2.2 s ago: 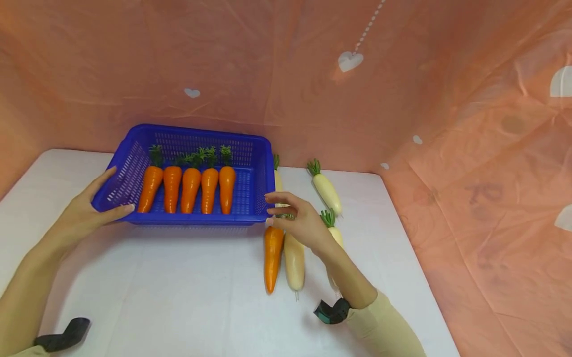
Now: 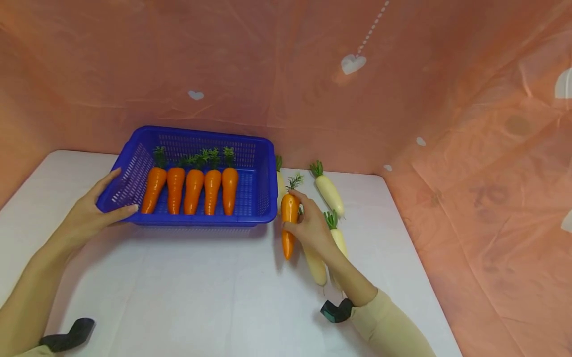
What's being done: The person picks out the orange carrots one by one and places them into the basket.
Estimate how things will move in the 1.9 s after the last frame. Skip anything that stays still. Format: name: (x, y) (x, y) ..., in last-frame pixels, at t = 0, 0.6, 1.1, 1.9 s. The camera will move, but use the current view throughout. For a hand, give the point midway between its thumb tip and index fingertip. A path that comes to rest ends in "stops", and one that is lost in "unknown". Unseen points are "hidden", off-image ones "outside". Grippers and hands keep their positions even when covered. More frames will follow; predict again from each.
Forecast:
orange carrot with green top: (289, 224) (287, 193) (266, 177) (238, 172)
right hand: (282, 208) (280, 176) (257, 159) (232, 157)

